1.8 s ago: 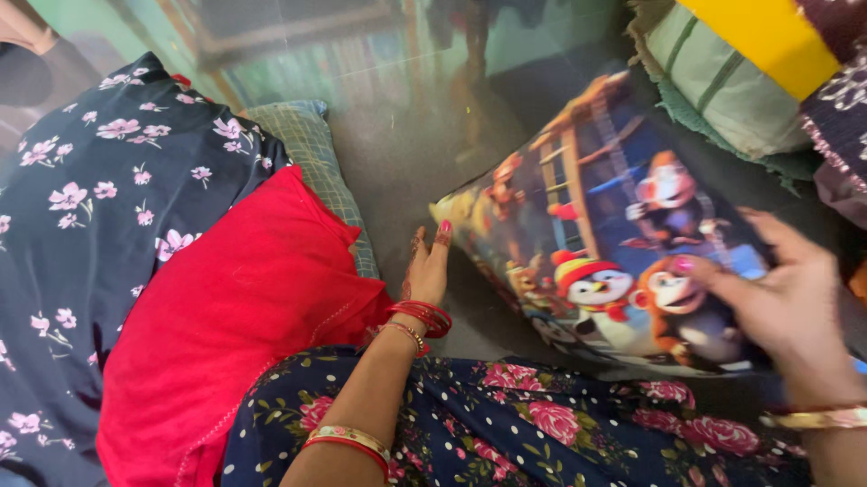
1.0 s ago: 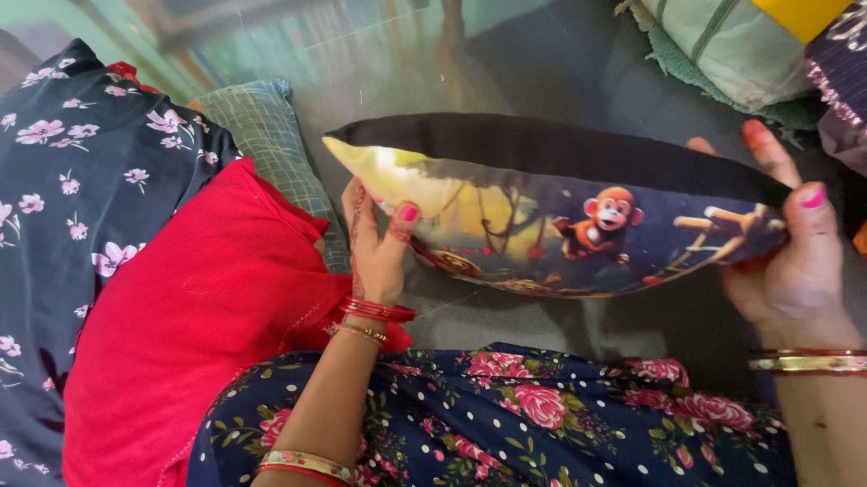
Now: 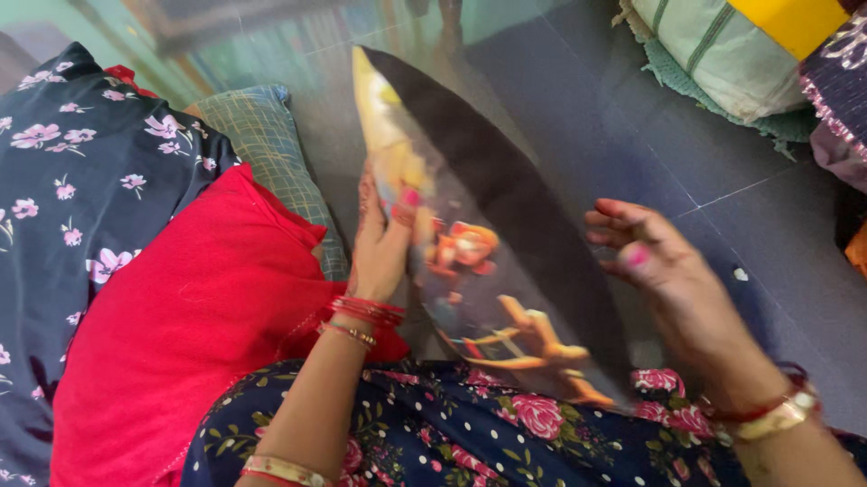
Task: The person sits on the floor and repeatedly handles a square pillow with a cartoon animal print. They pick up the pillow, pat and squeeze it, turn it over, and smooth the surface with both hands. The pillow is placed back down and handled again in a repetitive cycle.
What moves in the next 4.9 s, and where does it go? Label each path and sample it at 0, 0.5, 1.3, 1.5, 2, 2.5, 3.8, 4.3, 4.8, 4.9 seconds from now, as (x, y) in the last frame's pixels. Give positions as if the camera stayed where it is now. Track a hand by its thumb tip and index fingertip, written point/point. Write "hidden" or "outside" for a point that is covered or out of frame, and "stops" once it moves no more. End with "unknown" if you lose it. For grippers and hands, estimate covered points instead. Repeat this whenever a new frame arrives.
square cartoon animal print pillow: (499, 243) (558, 253) (573, 237) (559, 244) (535, 241) (522, 250) (523, 227) (535, 222) (560, 193) (563, 201)
left hand: (414, 192)/(370, 154) (494, 244)/(462, 247) (484, 246)/(484, 257) (481, 264)/(467, 285) (419, 187)/(433, 185) (465, 239)/(464, 217) (475, 251)/(463, 204) (469, 255)/(472, 221) (457, 240)/(464, 218) (465, 255)/(463, 220)
right hand: (641, 242)/(603, 207) (630, 232)/(616, 223) (648, 234)/(656, 232) (630, 250)/(636, 242) (608, 174)/(573, 187) (558, 231)/(552, 210) (588, 251)/(597, 216) (579, 263)/(584, 233) (612, 249)/(621, 215) (608, 269)/(611, 232)

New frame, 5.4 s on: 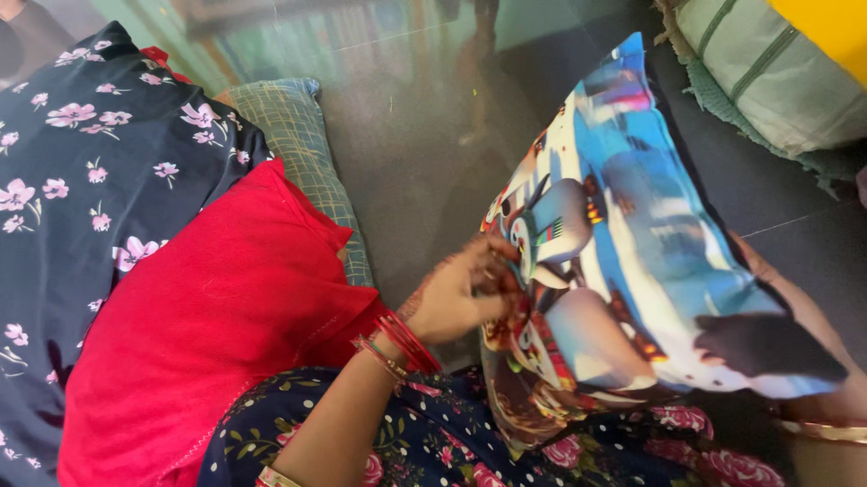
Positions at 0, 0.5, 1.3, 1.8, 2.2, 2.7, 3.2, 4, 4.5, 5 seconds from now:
square cartoon animal print pillow: (630, 257) (578, 262) (605, 205) (587, 210) (599, 219) (602, 220) (573, 217) (570, 232) (600, 215) (588, 201)
left hand: (513, 305)/(518, 260) (528, 299)/(504, 229) (501, 270)/(501, 227) (490, 295)/(493, 235) (536, 308)/(498, 197) (514, 281)/(517, 245) (492, 292)/(502, 258) (524, 300)/(503, 239) (512, 272)/(513, 235) (486, 280)/(495, 258)
right hand: (748, 274)/(729, 253) (620, 303)/(625, 252) (669, 282)/(679, 245) (649, 329)/(656, 235) (639, 322)/(652, 268) (700, 263)/(691, 256) (679, 329)/(667, 254) (601, 324)/(626, 244) (656, 298)/(664, 257) (657, 323)/(653, 275)

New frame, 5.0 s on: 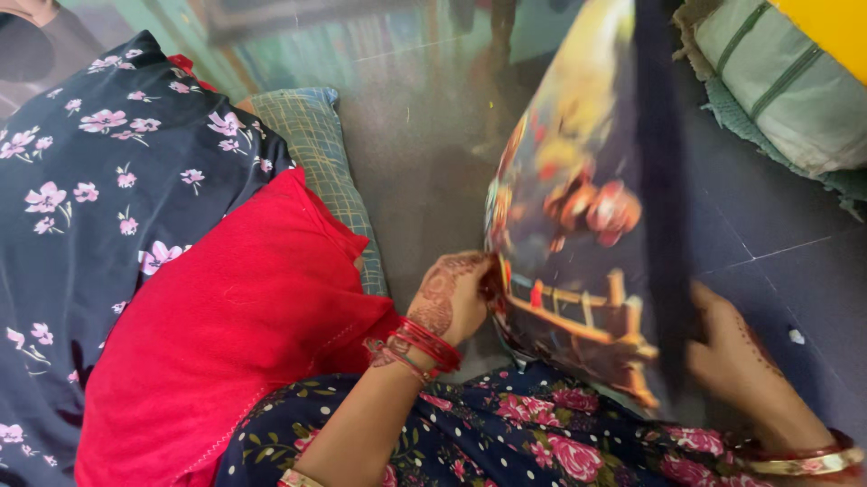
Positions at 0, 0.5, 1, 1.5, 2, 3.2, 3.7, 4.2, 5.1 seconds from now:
square cartoon animal print pillow: (589, 210) (570, 201) (578, 213) (608, 208) (576, 205) (611, 222) (571, 227) (575, 233) (621, 216)
left hand: (490, 286)/(499, 265) (498, 249)/(485, 247) (535, 287)/(512, 223) (515, 276)/(511, 239) (499, 294)/(496, 244) (510, 271)/(509, 227) (477, 300)/(491, 263) (536, 281)/(492, 207) (520, 274)/(525, 234)
right hand: (658, 330)/(653, 283) (677, 268)/(654, 238) (611, 316)/(632, 240) (679, 290)/(707, 274) (663, 334)/(675, 268) (691, 265)/(688, 253) (679, 342)/(656, 274) (636, 291)/(633, 238) (690, 295)/(703, 260)

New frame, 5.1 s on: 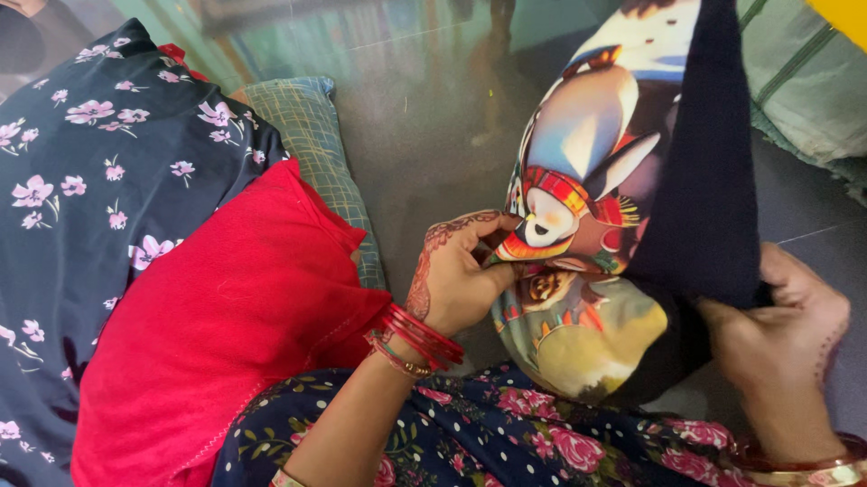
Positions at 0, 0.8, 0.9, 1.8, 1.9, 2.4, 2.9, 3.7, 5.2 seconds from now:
square cartoon animal print pillow: (630, 210) (620, 232) (613, 232) (632, 188) (626, 181) (614, 226) (608, 233) (657, 206) (588, 245)
left hand: (524, 269)/(529, 228) (534, 278)/(520, 244) (543, 275)/(509, 203) (522, 279)/(521, 235) (524, 281)/(519, 235) (537, 280)/(539, 267) (545, 304)/(528, 236) (529, 276)/(522, 229) (522, 300)/(515, 260)
right hand: (699, 292)/(714, 256) (747, 260)/(723, 253) (721, 275)/(706, 249) (703, 281)/(715, 263) (707, 292)/(718, 277) (708, 267)/(691, 237) (640, 320)/(669, 231) (703, 286)/(709, 265) (628, 312)/(626, 274)

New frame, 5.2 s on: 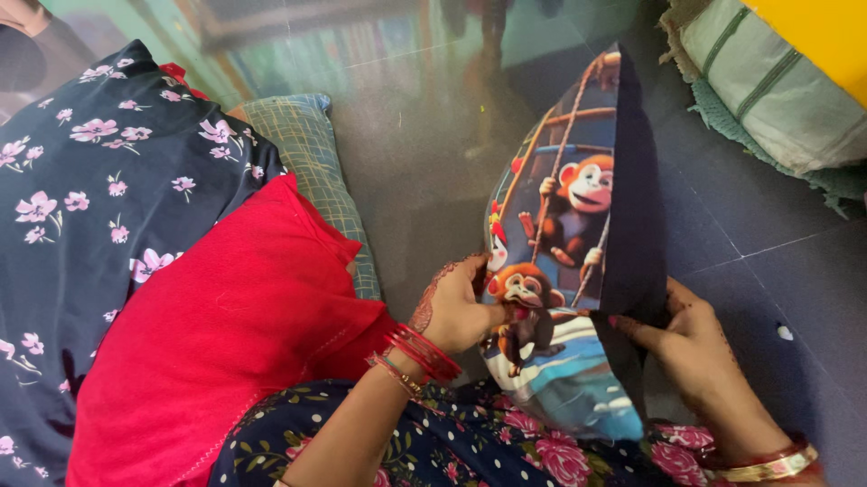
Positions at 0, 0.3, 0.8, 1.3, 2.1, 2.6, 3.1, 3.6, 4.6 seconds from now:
square cartoon animal print pillow: (580, 257) (596, 239) (642, 210) (588, 239) (585, 240) (603, 208) (581, 223) (581, 233) (578, 236)
left hand: (516, 312)/(509, 273) (511, 284)/(509, 248) (517, 284)/(513, 242) (500, 273)/(493, 230) (513, 297)/(508, 269) (506, 284)/(500, 257) (512, 311)/(499, 259) (543, 321)/(525, 284) (557, 302)/(503, 210)
right hand: (620, 324)/(618, 286) (661, 304)/(668, 277) (684, 306)/(682, 277) (701, 293)/(679, 255) (637, 316)/(642, 283) (673, 308)/(684, 290) (659, 334)/(654, 286) (598, 347)/(666, 221) (591, 285)/(629, 171)

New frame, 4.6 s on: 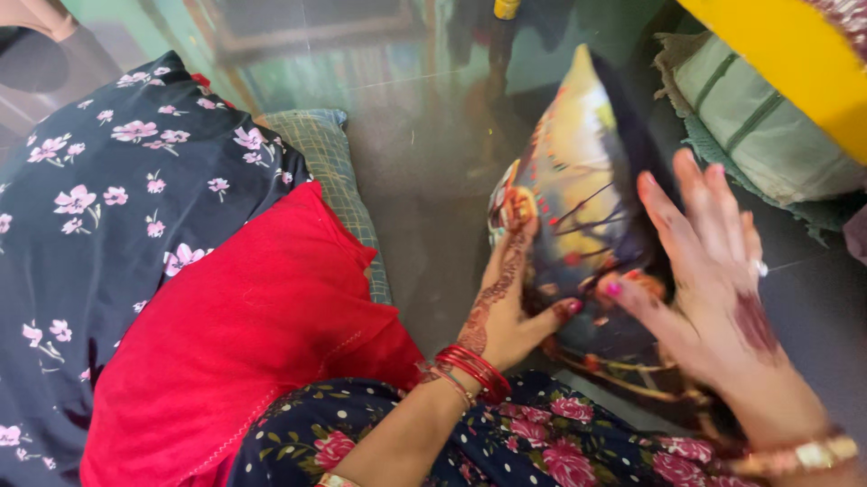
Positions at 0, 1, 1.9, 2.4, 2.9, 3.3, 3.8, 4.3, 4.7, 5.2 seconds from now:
square cartoon animal print pillow: (596, 243) (660, 238) (579, 280) (582, 283) (557, 310) (540, 316) (580, 280) (572, 303) stops
left hand: (573, 305)/(525, 217) (544, 288)/(505, 250) (502, 266)/(484, 254) (494, 254)/(496, 244) (488, 253)/(451, 232) (500, 257)/(476, 240) (461, 223)/(450, 199) (462, 248)/(420, 240) (485, 253)/(480, 257) (494, 263)/(485, 261)
right hand: (609, 288)/(647, 185) (721, 269)/(795, 214) (679, 278)/(656, 292) (671, 282)/(652, 284) (693, 268)/(698, 256) (635, 291)/(635, 279) (712, 280)/(719, 275) (707, 288)/(720, 298) (680, 291)/(659, 289) (681, 296)/(667, 302)

